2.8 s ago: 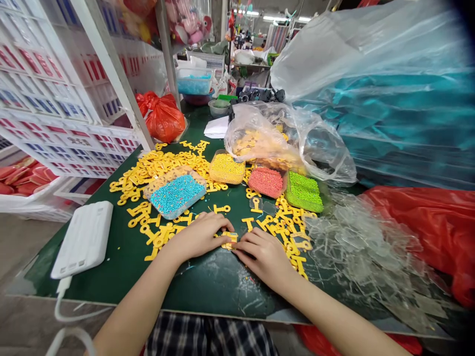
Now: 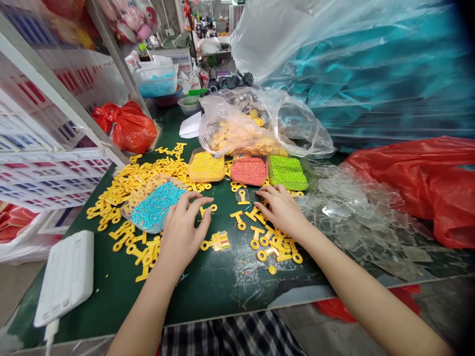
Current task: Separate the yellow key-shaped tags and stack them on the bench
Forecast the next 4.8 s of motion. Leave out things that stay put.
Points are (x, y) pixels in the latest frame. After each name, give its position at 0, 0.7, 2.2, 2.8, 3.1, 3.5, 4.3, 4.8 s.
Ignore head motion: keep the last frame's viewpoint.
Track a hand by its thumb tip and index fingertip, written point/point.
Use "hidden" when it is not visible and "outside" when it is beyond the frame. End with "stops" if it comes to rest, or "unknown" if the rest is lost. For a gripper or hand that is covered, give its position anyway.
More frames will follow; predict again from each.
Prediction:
small clear plastic cover: hidden hidden (237, 219) (231, 226) (222, 238) stops
left hand: (209, 209)/(212, 201) (226, 221)/(231, 216) (227, 213)/(230, 212) (234, 236)/(234, 215) (220, 243)/(218, 227) (224, 246)/(224, 231) (222, 249)/(231, 224) (214, 250)/(225, 221)
right hand: (254, 202)/(252, 195) (253, 209)/(253, 198) (240, 215)/(241, 223) (233, 232)/(224, 233) (233, 239)/(226, 229) (230, 246)/(226, 234) (230, 248)/(227, 233) (228, 250)/(227, 235)

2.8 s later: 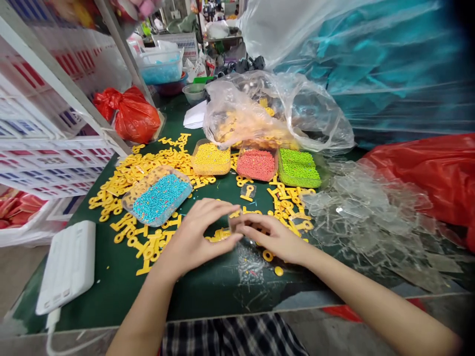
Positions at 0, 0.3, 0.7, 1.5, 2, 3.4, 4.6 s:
small clear plastic cover: (236, 223) (226, 234) (227, 235) (228, 237) (226, 237) (229, 234) hidden
left hand: (239, 234)/(240, 211) (223, 240)/(221, 223) (227, 243)/(227, 228) (225, 246)/(236, 220) (216, 247)/(228, 217) (228, 246)/(235, 225) (173, 196)/(180, 192)
right hand: (238, 230)/(228, 230) (238, 237)/(230, 225) (233, 244)/(229, 230) (233, 245)/(231, 230) (231, 248)/(231, 232) (233, 240)/(235, 231) (228, 197)/(226, 196)

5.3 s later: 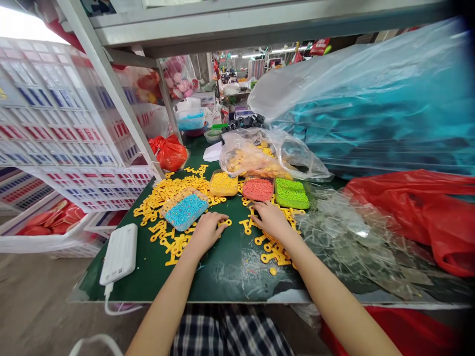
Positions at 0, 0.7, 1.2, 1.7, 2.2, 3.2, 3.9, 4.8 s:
left hand: (226, 224)/(229, 219) (227, 229)/(229, 228) (227, 226)/(228, 226) (232, 226)/(226, 226) (233, 223)/(226, 225) (233, 228)/(227, 228) (219, 211)/(215, 215) (215, 217)/(216, 206)
right hand: (252, 215)/(251, 210) (238, 224)/(237, 211) (236, 224)/(235, 212) (236, 225)/(235, 212) (236, 222)/(235, 208) (293, 196)/(293, 201) (262, 206)/(262, 207) (249, 221)/(252, 223)

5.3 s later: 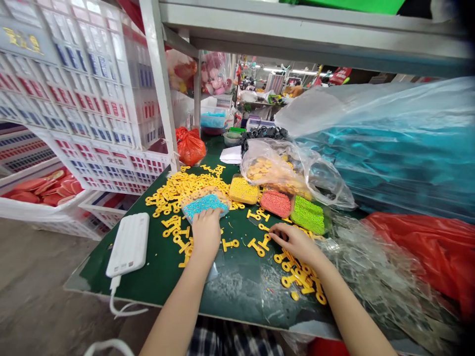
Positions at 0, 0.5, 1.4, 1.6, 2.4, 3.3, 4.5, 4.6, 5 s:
clear tray of blue beads: (205, 206) (219, 198) (170, 200) (173, 200) (199, 204) (185, 205) (202, 207) stops
left hand: (217, 216)/(223, 212) (225, 214)/(235, 210) (185, 206)/(192, 198) (187, 205)/(193, 198) (207, 217)/(214, 213) (198, 214)/(204, 209) (240, 214)/(238, 207) (245, 203)/(243, 194) (238, 190)/(235, 188)
right hand: (270, 234)/(270, 237) (254, 228)/(253, 227) (194, 211)/(191, 202) (211, 221)/(206, 215) (212, 183)/(213, 179) (228, 228)/(226, 225) (301, 212)/(305, 210) (300, 212)/(304, 210) (301, 209)/(301, 210)

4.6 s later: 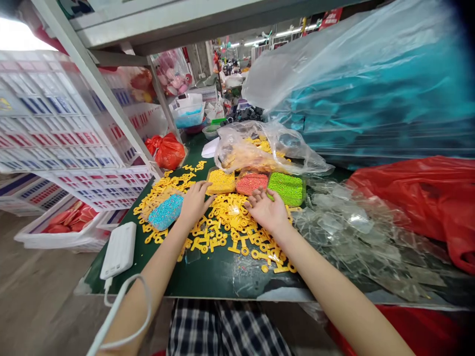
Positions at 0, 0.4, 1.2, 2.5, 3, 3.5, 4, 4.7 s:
clear tray of yellow beads: (220, 181) (215, 177) (208, 172) (214, 183) stops
left hand: (214, 195)/(213, 187) (209, 184)/(207, 183) (212, 183)/(210, 183) (198, 191)/(190, 189) (191, 196)/(189, 190) unknown
right hand: (264, 191)/(264, 189) (263, 188)/(262, 189) (257, 189)/(257, 192) (258, 190)/(258, 193) (256, 191)/(256, 194) (256, 190)/(256, 195) (226, 210)/(227, 211) (223, 244)/(231, 244)

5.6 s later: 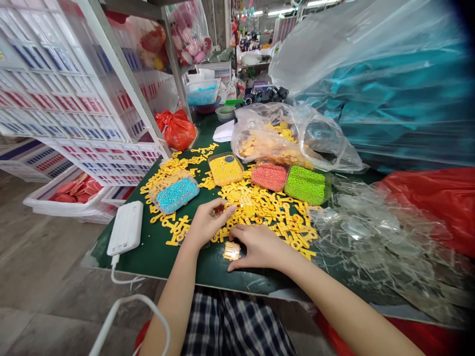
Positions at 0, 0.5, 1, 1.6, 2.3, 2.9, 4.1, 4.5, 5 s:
yellow ridged tag block: (232, 251) (232, 248) (235, 249) (235, 248) (229, 252) (226, 253) (222, 255) stops
yellow key-shaped tag: hidden (224, 234) (226, 242) (230, 251) (219, 254) (216, 254) (212, 255) stops
left hand: (235, 206)/(231, 212) (225, 231)/(226, 226) (227, 242)/(227, 242) (226, 254)/(237, 253) (220, 243)/(219, 237) (180, 185)/(181, 184) (198, 180)/(195, 183) (229, 242)/(223, 247) (226, 248)/(223, 253)
right hand: (228, 268)/(230, 244) (229, 263)/(235, 242) (243, 242)/(236, 243) (243, 253)/(234, 246) (237, 259)/(227, 260) (233, 261)/(224, 262) (229, 267)/(225, 257) (226, 270)/(230, 249) (226, 268)/(230, 251)

